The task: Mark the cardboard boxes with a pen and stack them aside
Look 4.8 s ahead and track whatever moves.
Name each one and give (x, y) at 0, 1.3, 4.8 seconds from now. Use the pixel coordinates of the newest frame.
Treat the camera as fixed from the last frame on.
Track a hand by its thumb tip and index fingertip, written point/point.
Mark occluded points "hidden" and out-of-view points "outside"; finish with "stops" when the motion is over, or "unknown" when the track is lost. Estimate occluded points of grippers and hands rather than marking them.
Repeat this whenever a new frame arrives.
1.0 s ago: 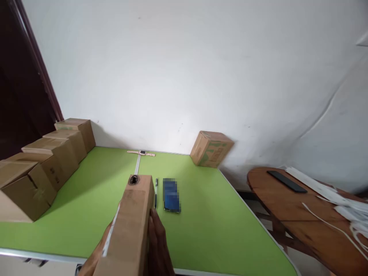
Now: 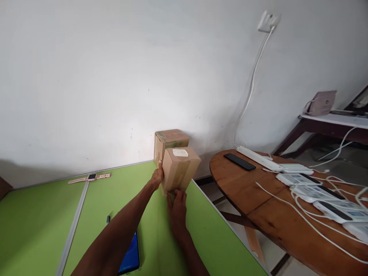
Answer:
cardboard box with white label: (179, 170) hidden (104, 228)

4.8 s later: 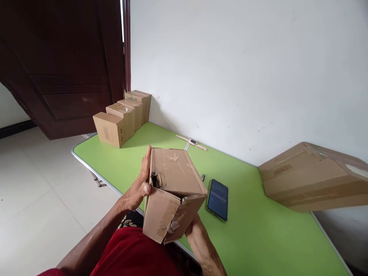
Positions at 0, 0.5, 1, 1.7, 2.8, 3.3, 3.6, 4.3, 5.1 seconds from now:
taped cardboard box with torn corner: (171, 193) (170, 260) outside (184, 261) (178, 272) (180, 267) (175, 266) (176, 272) (175, 273)
black and clear pen: (203, 178) (203, 178) (203, 178) (203, 178) (203, 178) (204, 183) (204, 185) outside outside
left hand: (148, 185)/(163, 160) (187, 225)/(194, 213) (220, 249)/(219, 255) (161, 211)/(176, 200) (183, 245)/(192, 247) (182, 257)/(197, 240) (174, 256)/(192, 231) (176, 249)/(193, 233) (175, 248)/(192, 234)

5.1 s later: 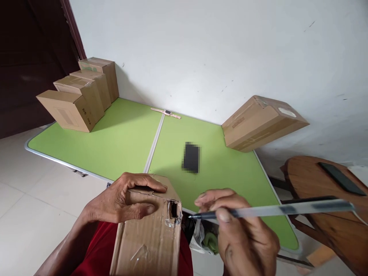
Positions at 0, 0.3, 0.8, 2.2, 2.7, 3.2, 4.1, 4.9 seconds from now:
taped cardboard box with torn corner: (148, 230) (148, 223) (151, 210) (147, 214) (137, 225) (148, 226) (148, 217) (147, 222)
black and clear pen: (270, 210) (179, 145) (170, 148) stops
smartphone in clear case: (191, 157) (191, 157) (191, 157) (269, 244) (259, 248) (250, 252) (200, 153) (197, 158)
left hand: (152, 208)/(166, 193) (153, 205)/(163, 192) (150, 203)/(156, 187) (148, 193)/(154, 182) (152, 199)/(156, 183) (153, 195)/(160, 187) (149, 193)/(155, 184) (146, 196)/(156, 184)
right hand: (222, 204)/(213, 209) (174, 153)/(174, 158) (167, 154)/(171, 153) (253, 245)/(220, 218) unknown

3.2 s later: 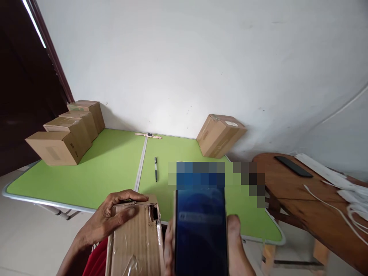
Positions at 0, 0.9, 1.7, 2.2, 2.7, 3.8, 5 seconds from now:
taped cardboard box with torn corner: (136, 239) (135, 229) (135, 236) (188, 223) (230, 213) (234, 155) hidden
smartphone in clear case: (200, 226) (182, 167) (180, 172) stops
right hand: (225, 216)/(181, 215) (190, 162)/(177, 164) (193, 177)/(190, 179) unknown

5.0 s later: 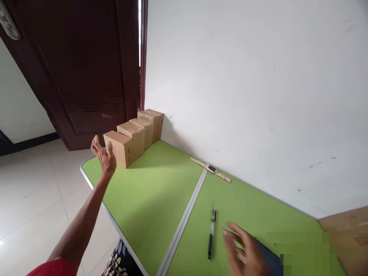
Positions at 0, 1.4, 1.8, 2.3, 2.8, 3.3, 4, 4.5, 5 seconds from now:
cardboard box with round hole and printed text: (119, 148) outside hidden outside outside outside outside outside outside
left hand: (112, 141)/(103, 136) (174, 248)/(186, 234) (186, 265)/(203, 231) (191, 250)/(181, 196) (186, 252)/(185, 204) (181, 226)/(188, 201) outside/(181, 231) (166, 253)/(178, 217) (160, 240)/(163, 218)
right hand: (212, 223)/(212, 219) outside/(230, 245) outside/(203, 259) outside/(221, 257) outside/(249, 272) outside outside outside/(240, 261) (163, 247)/(170, 242)

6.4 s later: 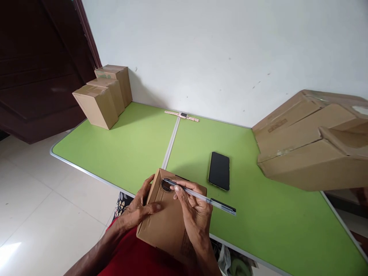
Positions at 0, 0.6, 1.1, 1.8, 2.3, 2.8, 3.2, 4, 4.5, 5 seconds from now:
cardboard box with round hole and printed text: (170, 217) (170, 218) (171, 215) (170, 210) (174, 183) (180, 161) (201, 166) (181, 165) (171, 165) (175, 164)
black and clear pen: (200, 196) (199, 199) (224, 163) (202, 152) (202, 152) hidden hidden hidden hidden hidden
smartphone in clear case: (219, 170) (219, 170) (219, 170) (223, 162) (219, 166) (246, 170) (183, 163) (180, 166) (210, 169) (225, 167)
left hand: (160, 206)/(155, 173) (160, 205)/(156, 174) (159, 203)/(156, 175) (157, 194)/(152, 175) (162, 172)/(159, 158) (169, 155)/(165, 142) (170, 163)/(170, 145) unknown
right hand: (177, 186)/(177, 183) (177, 194)/(175, 195) (205, 156)/(197, 161) (201, 162)/(210, 162) (207, 171)/(219, 172) (235, 177)/(231, 169) (197, 159)/(171, 157) (193, 163)/(171, 160) (224, 168)/(193, 162) (236, 164)/(221, 162)

